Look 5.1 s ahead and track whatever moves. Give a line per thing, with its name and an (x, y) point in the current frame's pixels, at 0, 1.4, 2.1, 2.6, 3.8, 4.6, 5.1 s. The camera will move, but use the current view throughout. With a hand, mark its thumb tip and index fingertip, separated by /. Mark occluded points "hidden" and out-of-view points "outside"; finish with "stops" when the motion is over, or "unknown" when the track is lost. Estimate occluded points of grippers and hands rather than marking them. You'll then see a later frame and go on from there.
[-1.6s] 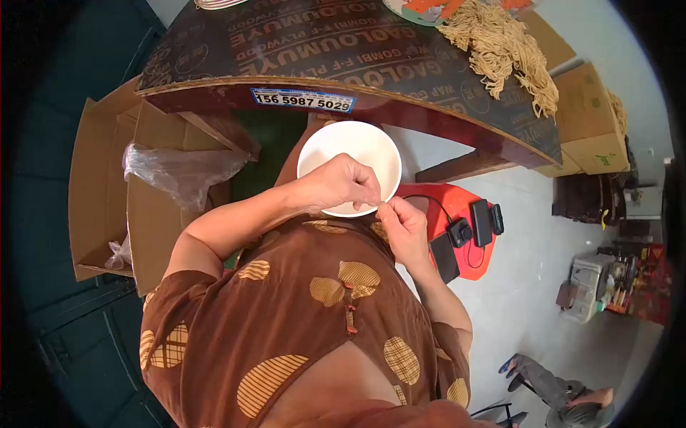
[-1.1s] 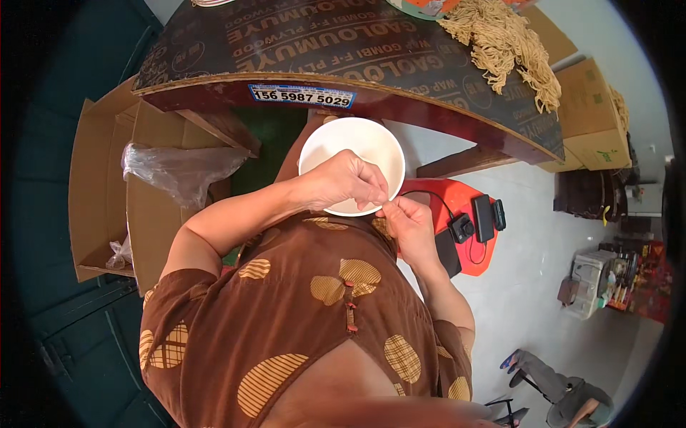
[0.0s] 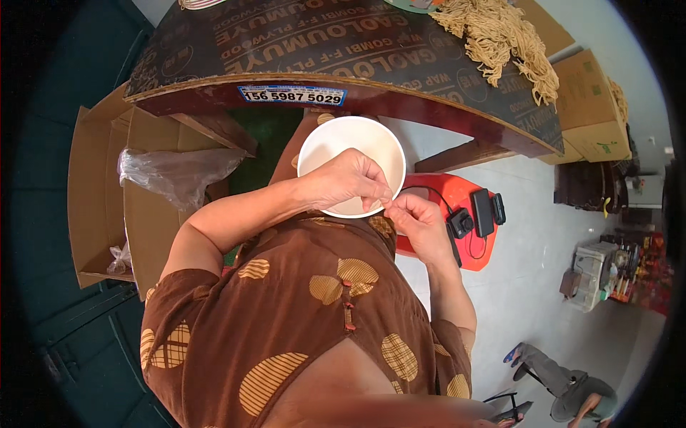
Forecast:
piece of tan twine: (386, 204) (393, 169) (387, 194) (385, 200) (390, 182) (382, 184) (380, 185)
left hand: (386, 194)/(386, 199) (384, 197)/(384, 199) (382, 198)/(383, 197) (380, 195)/(381, 194) (381, 193)/(376, 188) (372, 194)/(373, 192) (373, 193)/(366, 193)
right hand: (390, 207)/(387, 215) (416, 170)/(413, 159) (392, 202)/(395, 194) (391, 205)/(395, 202) (403, 186)/(402, 181) (392, 185)/(388, 182) (385, 184)/(383, 186)

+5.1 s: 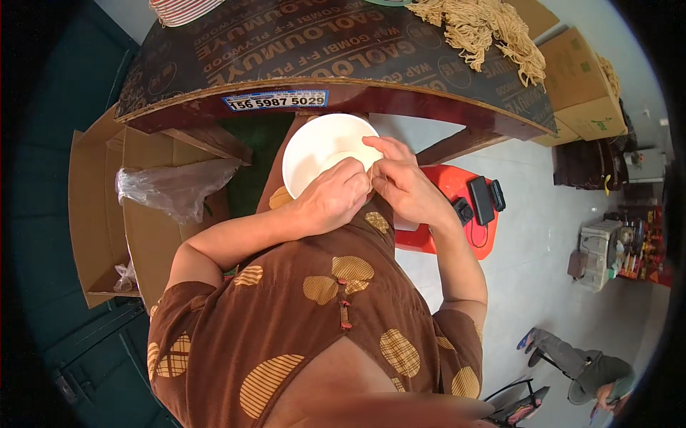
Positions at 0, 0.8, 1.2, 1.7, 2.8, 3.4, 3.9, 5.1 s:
piece of tan twine: (371, 181) (375, 192) (378, 200) (384, 201) (379, 199) (373, 194) stops
right hand: (376, 180)/(374, 182) (385, 193)/(385, 190) (399, 204)/(400, 201) (407, 203)/(402, 199) (390, 207)/(395, 210) (380, 202)/(381, 197) (378, 198)/(378, 201) (383, 191)/(386, 190)

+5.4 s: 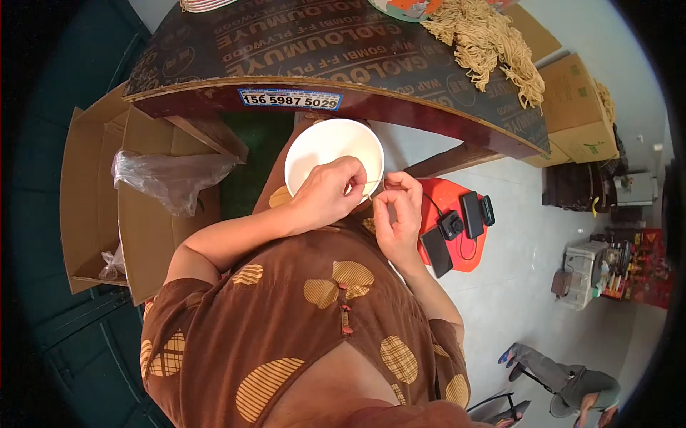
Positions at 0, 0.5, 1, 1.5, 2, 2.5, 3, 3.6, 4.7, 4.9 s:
left hand: (358, 190)/(355, 183) (363, 189)/(363, 184) (367, 192)/(365, 186) (362, 192)/(363, 188) (362, 194)/(361, 189) (362, 194)/(362, 189) (361, 194)/(361, 190) (357, 192)/(361, 186) (359, 199)/(355, 197) (355, 197)/(353, 197)
right hand: (376, 200)/(382, 197) (373, 204)/(378, 200) (369, 207)/(372, 205) (376, 199)/(375, 199) (374, 192)/(377, 190) (370, 194)/(374, 189) (369, 198)/(372, 192) (371, 197)/(366, 194) (371, 195)/(371, 192) (381, 197)/(384, 189)

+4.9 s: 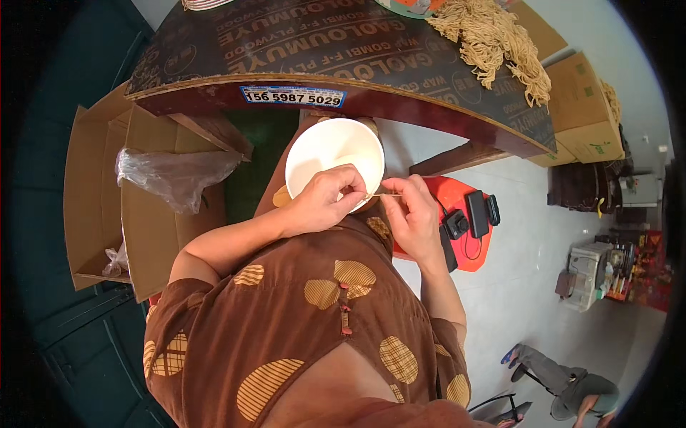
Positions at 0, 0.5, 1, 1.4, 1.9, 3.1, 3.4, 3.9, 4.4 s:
orange Halloween paper bucket: (334, 165) (335, 171) (343, 170) (337, 168) (339, 164) (320, 179) (329, 179) (344, 185) (339, 181)
piece of tan twine: (382, 195) (376, 201) (383, 198) (379, 192) (386, 186) (419, 167) (424, 168) (423, 167) (398, 155)
left hand: (360, 196)/(357, 195) (357, 200)/(355, 202) (357, 203)/(358, 204) (367, 206)/(360, 203) (351, 214)/(343, 207) (350, 184)/(341, 174) (339, 174)/(339, 160) (338, 150)/(352, 144) (327, 147)/(336, 147)
right hand: (386, 196)/(388, 188) (394, 192)/(390, 204) (410, 171)/(403, 189) (400, 176)/(394, 192) (406, 174)/(396, 184) (478, 201)/(462, 214) (501, 216)/(477, 221) (445, 183)/(437, 162) (418, 164)/(412, 153)

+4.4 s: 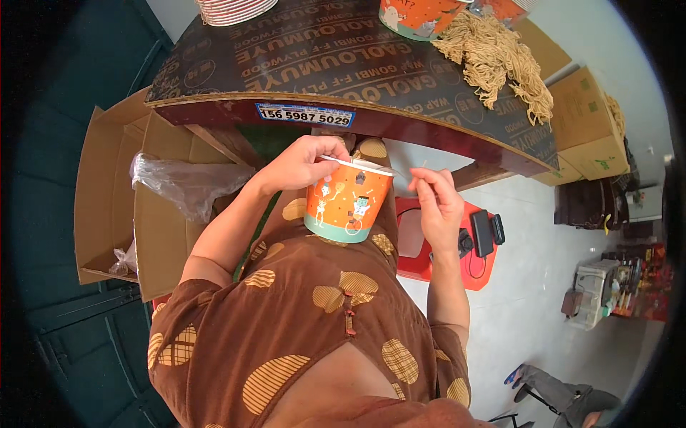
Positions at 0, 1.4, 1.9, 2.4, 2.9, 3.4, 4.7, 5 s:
orange Halloween paper bucket: (346, 198) (339, 210) stops
piece of tan twine: (402, 174) (367, 173) stops
left hand: (336, 165)/(344, 165) (338, 187)/(346, 180) (342, 191)/(343, 188) (338, 191)/(345, 190) (337, 195)/(348, 195) (343, 192)/(349, 191) (346, 197)/(346, 198) (342, 183)/(344, 184)
right hand: (421, 183)/(415, 172) (372, 194)/(374, 190) (374, 195)/(376, 191) (374, 196)/(376, 191) (374, 197)/(376, 193) stops

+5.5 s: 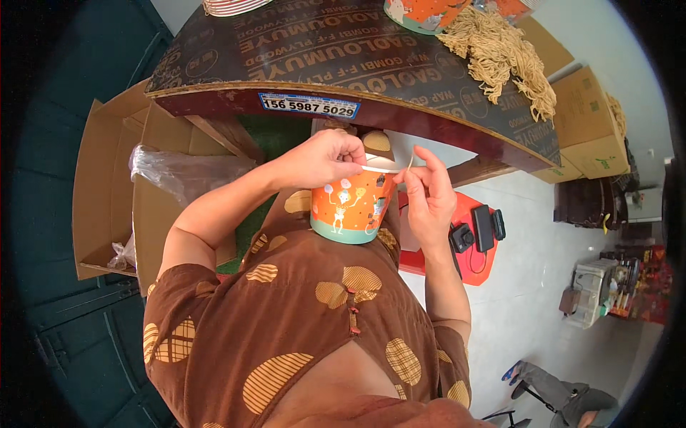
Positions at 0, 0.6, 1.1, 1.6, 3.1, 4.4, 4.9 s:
orange Halloween paper bucket: (353, 200) (348, 200) (346, 199) (346, 198) (344, 196) (351, 180) (350, 182)
piece of tan twine: (409, 164) (379, 190) (378, 190) hidden (381, 192) hidden hidden
left hand: (358, 172)/(357, 171) (354, 176)/(352, 174) (353, 181)/(351, 177) (356, 180)/(353, 177) (362, 176)/(363, 184) (358, 167)/(355, 171) (357, 167)/(353, 173)
right hand: (407, 173)/(411, 156) (385, 198)/(389, 198) (383, 199)/(388, 200) (377, 198)/(383, 197) (373, 190)/(378, 187) (531, 326)/(568, 341) (527, 323)/(541, 334)

